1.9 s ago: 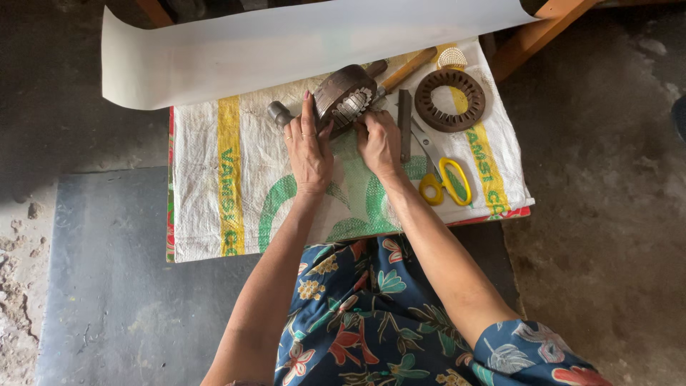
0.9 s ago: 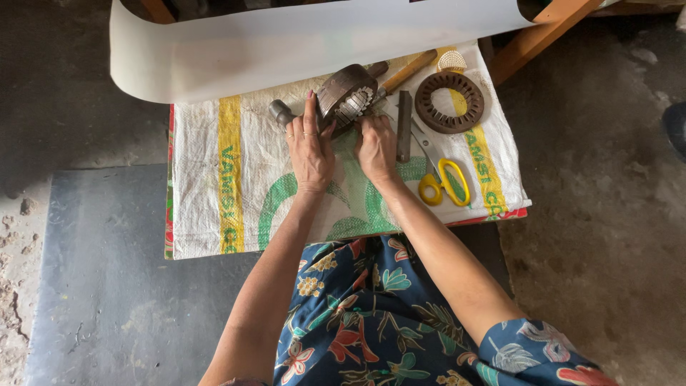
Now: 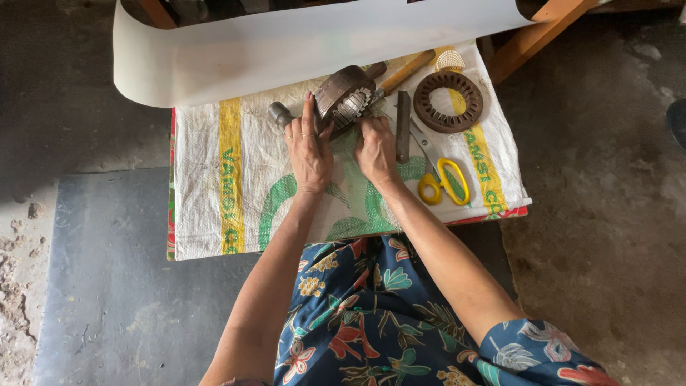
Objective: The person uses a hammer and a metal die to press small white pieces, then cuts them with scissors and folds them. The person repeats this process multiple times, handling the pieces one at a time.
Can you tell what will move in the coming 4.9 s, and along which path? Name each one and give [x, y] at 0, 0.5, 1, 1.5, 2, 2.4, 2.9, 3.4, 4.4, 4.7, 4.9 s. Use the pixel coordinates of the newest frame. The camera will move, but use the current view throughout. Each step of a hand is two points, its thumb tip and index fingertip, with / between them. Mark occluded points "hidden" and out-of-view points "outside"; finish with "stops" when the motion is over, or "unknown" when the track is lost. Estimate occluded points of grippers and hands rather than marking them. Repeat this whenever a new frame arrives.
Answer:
right hand: [370, 135]/[361, 121] [366, 127]/[371, 119] [349, 128]/[361, 90] [346, 127]/[360, 90] [347, 124]/[361, 91] [349, 128]/[362, 87] [353, 118]/[364, 96] [344, 128]/[356, 81] [347, 129]/[360, 87] [364, 108]/[362, 78] [408, 78]/[409, 65]

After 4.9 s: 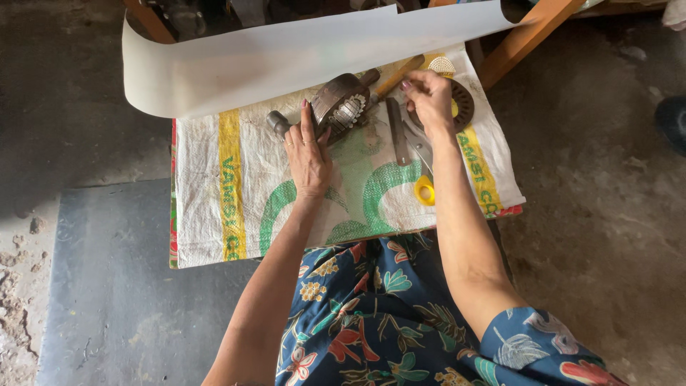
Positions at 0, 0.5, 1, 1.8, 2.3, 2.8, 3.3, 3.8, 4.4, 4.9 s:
flat metal strip: [398, 131] [398, 131] [382, 128] [369, 118] hidden [374, 108] [369, 122] [366, 127] [353, 133] [363, 127]
right hand: [402, 83]/[403, 70] [394, 121]/[401, 108] [400, 141]/[412, 116] [392, 119]/[386, 107] [383, 120]/[384, 124] [364, 117]/[362, 118] [354, 127]/[357, 132] [355, 132]/[354, 131] [340, 134]/[342, 128] [349, 126]/[349, 127]

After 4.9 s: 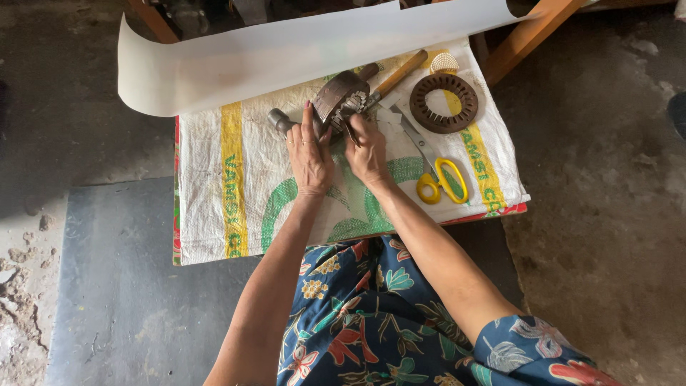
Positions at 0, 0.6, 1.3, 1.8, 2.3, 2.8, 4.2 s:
right hand: [349, 124]/[349, 125] [350, 136]/[348, 130] [344, 141]/[347, 122] [342, 138]/[344, 129] stops

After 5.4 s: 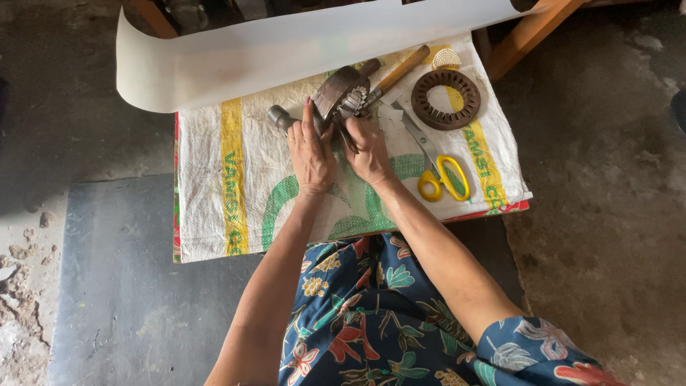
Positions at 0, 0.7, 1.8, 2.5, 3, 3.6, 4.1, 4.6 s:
flat metal strip: [346, 134] [346, 135] [347, 124] [412, 116] [403, 109] [392, 119] [385, 128] [370, 134]
right hand: [344, 128]/[346, 128] [347, 136]/[349, 131] [346, 117]/[347, 122] [405, 115]/[399, 118] [401, 104]/[400, 110] [386, 116]/[392, 118] [386, 120]/[399, 104] [350, 123]/[379, 92]

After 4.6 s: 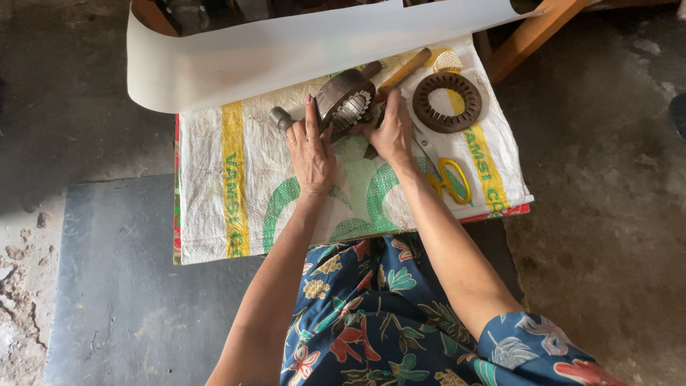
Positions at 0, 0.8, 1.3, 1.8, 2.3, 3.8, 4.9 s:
left hand: [327, 129]/[305, 97] [327, 129]/[305, 98] [326, 129]/[308, 98] [327, 128]/[306, 97] [327, 126]/[303, 97] [388, 172]/[379, 149] [391, 182]/[382, 156]
right hand: [351, 123]/[381, 93] [350, 124]/[365, 95] [349, 128]/[356, 86] [349, 129]/[359, 88] [395, 83]/[396, 67] [395, 115]/[396, 114] [404, 77]/[407, 70]

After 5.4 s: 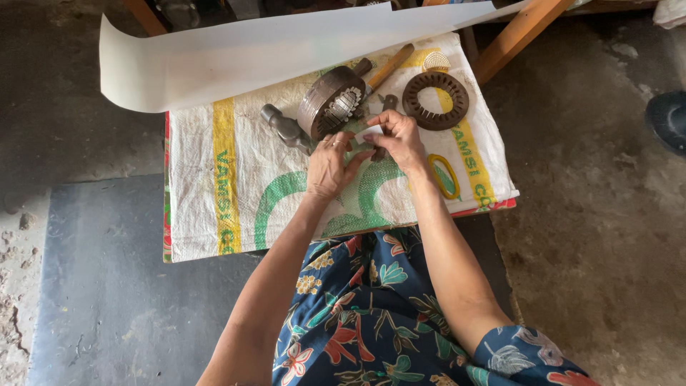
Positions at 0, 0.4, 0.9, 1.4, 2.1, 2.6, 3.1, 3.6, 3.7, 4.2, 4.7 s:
yellow-handled scissors: [435, 170] [435, 170] [435, 170] [435, 170] [412, 157] [422, 167] [436, 161] [403, 148] [406, 149] [399, 158] [387, 176]
small white insulation piece: [369, 134] [362, 134] [358, 137] [352, 142] [345, 151] [346, 141] [353, 139] [351, 142] [352, 143] [353, 142] [360, 142]
left hand: [368, 153]/[350, 138] [352, 147]/[348, 144] [357, 150]/[349, 146] [350, 149]/[343, 148] [348, 150]/[339, 150] [350, 145]/[343, 131] [345, 134]/[350, 134] [349, 140]/[351, 138] [349, 141]/[349, 139] [341, 136]/[351, 137] [362, 139]/[357, 126]
right hand: [368, 136]/[369, 123] [363, 141]/[362, 130] [365, 133]/[363, 129] [370, 140]/[370, 139] [414, 188]/[425, 158] [437, 188]/[443, 170] [448, 187]/[463, 161] [430, 184]/[451, 149] [430, 183]/[448, 150] [428, 183]/[428, 163] [407, 205]/[414, 187]

